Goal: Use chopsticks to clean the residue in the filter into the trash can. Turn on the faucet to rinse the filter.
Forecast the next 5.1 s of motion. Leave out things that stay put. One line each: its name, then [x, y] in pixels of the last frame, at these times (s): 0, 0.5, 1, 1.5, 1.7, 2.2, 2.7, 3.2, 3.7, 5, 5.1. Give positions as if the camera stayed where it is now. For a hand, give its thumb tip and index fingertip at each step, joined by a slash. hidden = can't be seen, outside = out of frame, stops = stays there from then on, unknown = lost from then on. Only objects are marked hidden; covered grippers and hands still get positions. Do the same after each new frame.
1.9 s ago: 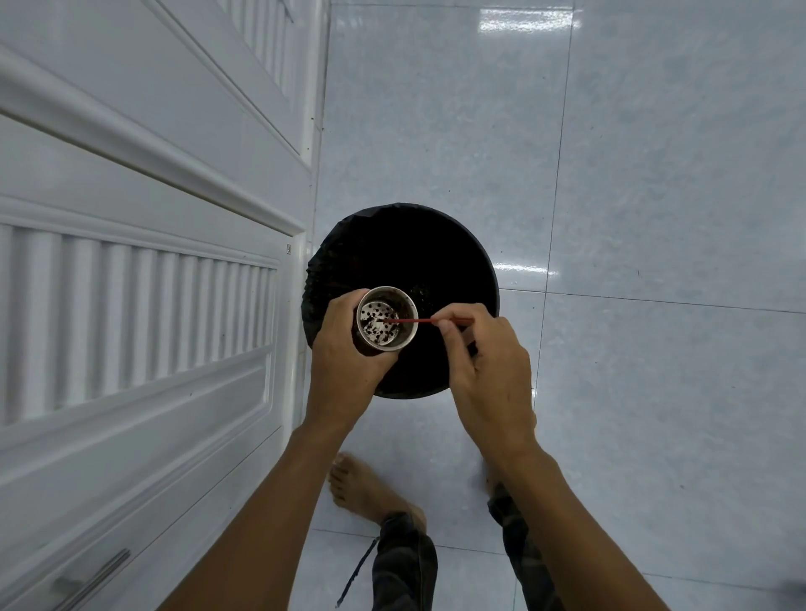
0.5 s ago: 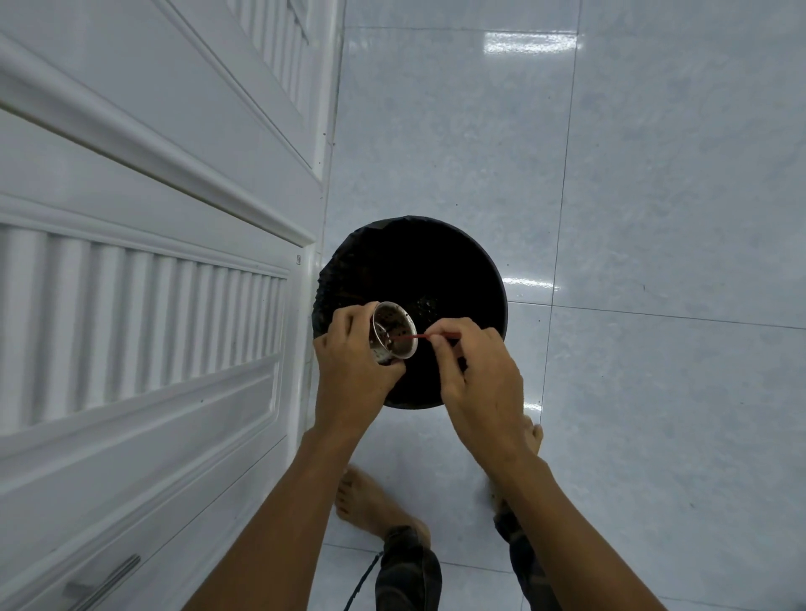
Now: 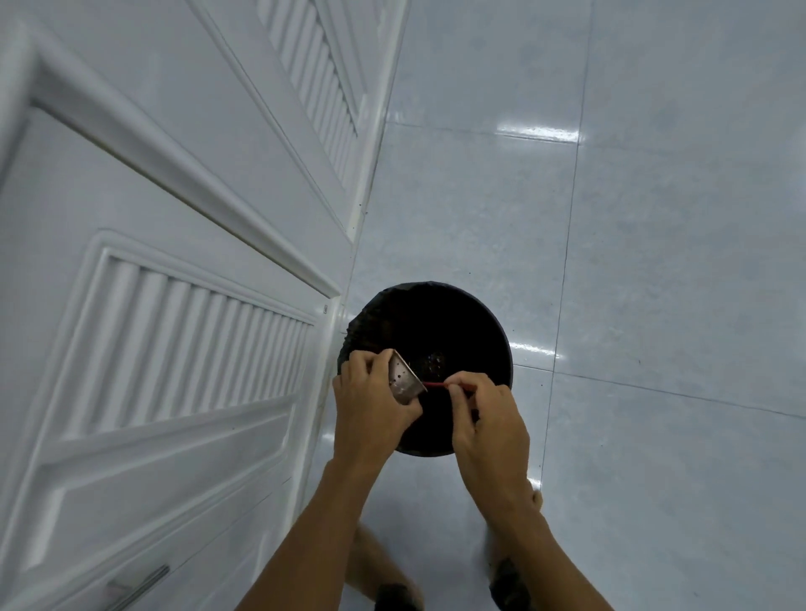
metal sink strainer cup: [404, 378] [410, 382] [314, 294] hidden hidden hidden outside outside hidden outside outside
red chopstick: [441, 384] [472, 376] [768, 181] hidden hidden hidden hidden hidden hidden hidden hidden
left hand: [419, 397]/[389, 349] [431, 408]/[387, 357] [442, 379]/[218, 216] unknown
right hand: [456, 392]/[454, 380] [492, 386]/[489, 375] unknown

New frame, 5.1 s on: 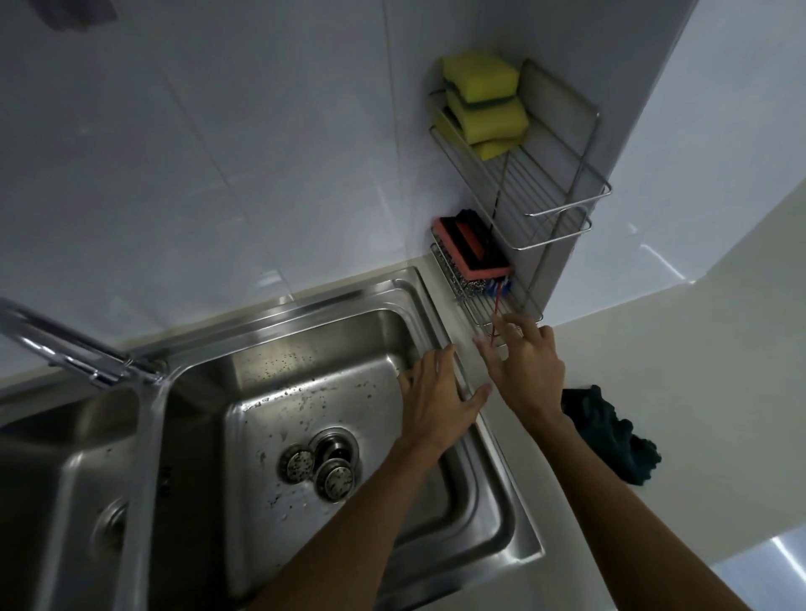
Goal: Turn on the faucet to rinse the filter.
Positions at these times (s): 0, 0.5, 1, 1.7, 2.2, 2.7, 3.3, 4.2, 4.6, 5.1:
metal sink strainer cup: [297, 464] [297, 464] [297, 464] [297, 464] [297, 464] [297, 464] [297, 464] [291, 452] [287, 452] [276, 519]
chrome faucet lever: [79, 375] [79, 375] [79, 375] [101, 377] [78, 362] stops
left hand: [490, 383]/[452, 341] [391, 419]/[359, 370] [87, 412]/[37, 369] [80, 377]/[63, 339] [171, 456]/[153, 425] [205, 474]/[177, 443] stops
right hand: [478, 340]/[496, 323] [382, 340]/[398, 313] [105, 391]/[109, 380] [131, 385]/[138, 369] [321, 436]/[326, 441] [316, 499]/[333, 452] [304, 502]/[332, 449] [282, 438]/[282, 452] [269, 440]/[277, 454] [265, 559]/[280, 486]

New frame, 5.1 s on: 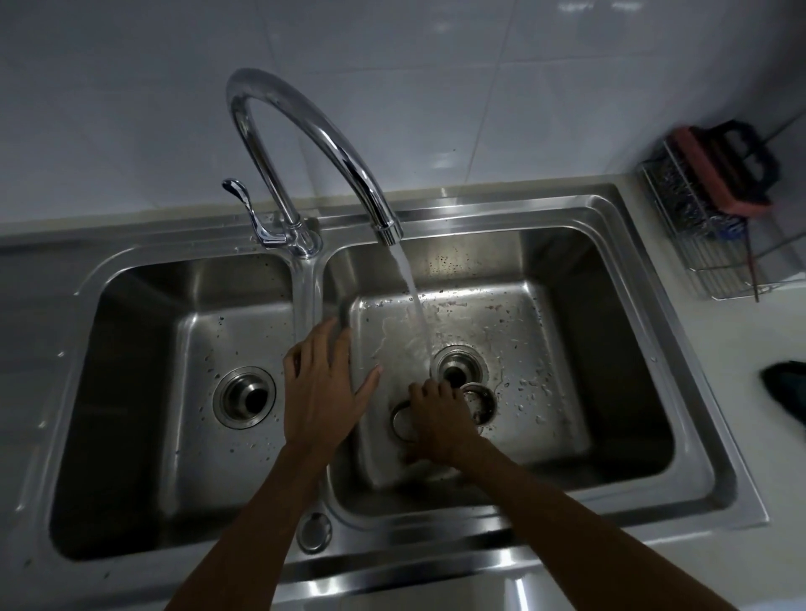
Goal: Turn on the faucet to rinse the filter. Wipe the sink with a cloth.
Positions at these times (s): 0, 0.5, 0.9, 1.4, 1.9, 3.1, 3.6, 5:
metal sink strainer cup: [477, 403] [442, 370] [437, 358] [453, 365] [458, 415] hidden [462, 417] [462, 417]
dark green cloth: [787, 388] [787, 388] [787, 388] [787, 388] [787, 388] [787, 388] [787, 388] [452, 465]
chrome faucet lever: [249, 209] [249, 209] [249, 209] [249, 209] [249, 209] [284, 231] [256, 222] [256, 222]
left hand: [376, 365]/[342, 327] [375, 364]/[341, 327] [374, 363]/[341, 326] [374, 364]/[341, 325] [378, 369]/[346, 329] [281, 245]/[260, 193] [491, 367]/[458, 305] [384, 399]/[354, 357]
right hand: [406, 459]/[418, 393] [432, 392]/[445, 351] [424, 360]/[432, 371] [432, 370]/[452, 360] [453, 439]/[469, 376] [295, 247]/[287, 214] [529, 347]/[532, 308] [480, 465]/[456, 463]

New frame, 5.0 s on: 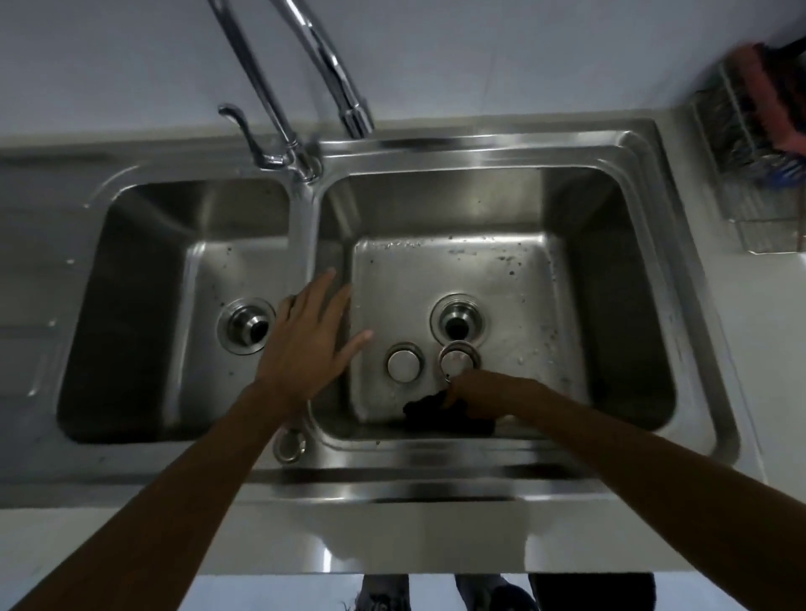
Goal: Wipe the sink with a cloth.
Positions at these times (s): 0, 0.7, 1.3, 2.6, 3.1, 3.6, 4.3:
dark green cloth: [447, 415] [367, 363] [394, 256] [520, 344] [523, 248] [402, 311] [301, 205]
left hand: [368, 328]/[344, 287] [359, 328]/[342, 289] [349, 330]/[320, 282] [350, 325]/[316, 282] [349, 322]/[316, 278] [345, 339]/[289, 285] [275, 416]/[232, 363]
right hand: [467, 410]/[445, 407] [358, 386]/[355, 358] [376, 273]/[396, 247] [530, 384]/[524, 335] [509, 275]/[524, 243] [415, 329]/[399, 316] [294, 246]/[281, 214]

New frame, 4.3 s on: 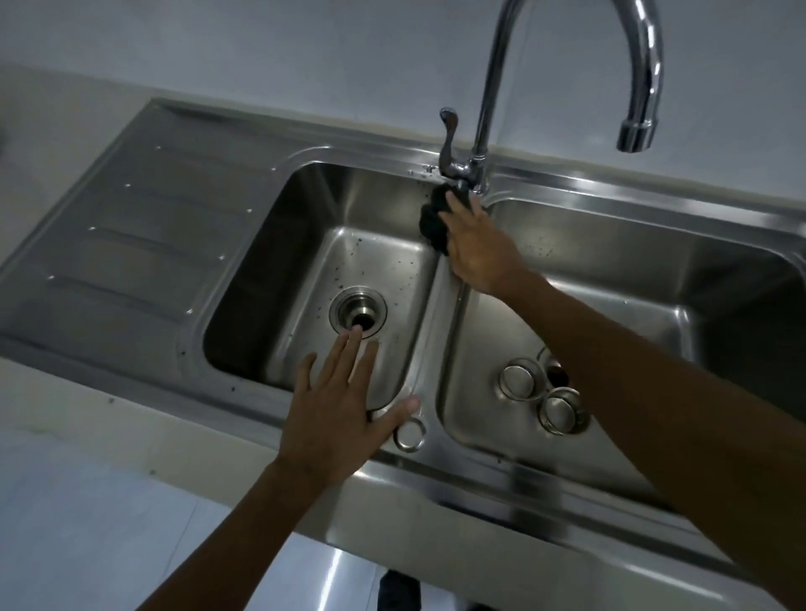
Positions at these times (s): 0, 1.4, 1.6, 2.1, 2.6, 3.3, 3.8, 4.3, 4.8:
dark green cloth: [443, 217] [225, 385] [173, 332] [270, 169] [302, 295] [360, 299] [400, 314] [393, 270] [337, 306]
left hand: [410, 399]/[372, 337] [210, 356]/[175, 309] [173, 310]/[155, 275] [212, 288]/[191, 248] [242, 279]/[234, 249] [243, 279]/[231, 245] stops
right hand: [448, 248]/[443, 216] [264, 408]/[219, 380] [201, 356]/[177, 331] [281, 204]/[272, 168] [289, 325]/[306, 287] [358, 329]/[355, 302] [393, 346]/[400, 318] [382, 297]/[401, 262] [341, 303]/[339, 315]

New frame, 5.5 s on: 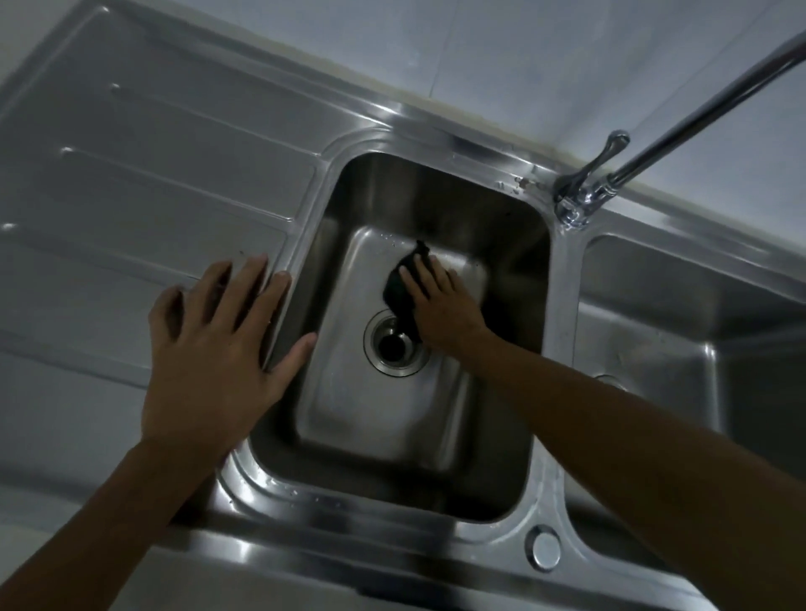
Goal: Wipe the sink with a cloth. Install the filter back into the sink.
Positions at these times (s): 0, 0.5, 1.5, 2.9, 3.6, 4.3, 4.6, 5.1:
dark green cloth: [409, 287] [384, 265] [425, 338] [592, 448] outside outside outside outside
left hand: [298, 339]/[266, 277] [299, 335]/[269, 274] [299, 335]/[269, 275] [592, 504]/[545, 427] outside outside outside/[776, 492] [636, 491]/[629, 424]
right hand: [413, 314]/[411, 264] [358, 289]/[388, 247] [428, 354]/[431, 322] [685, 471]/[633, 442] outside outside outside [621, 484]/[630, 431]

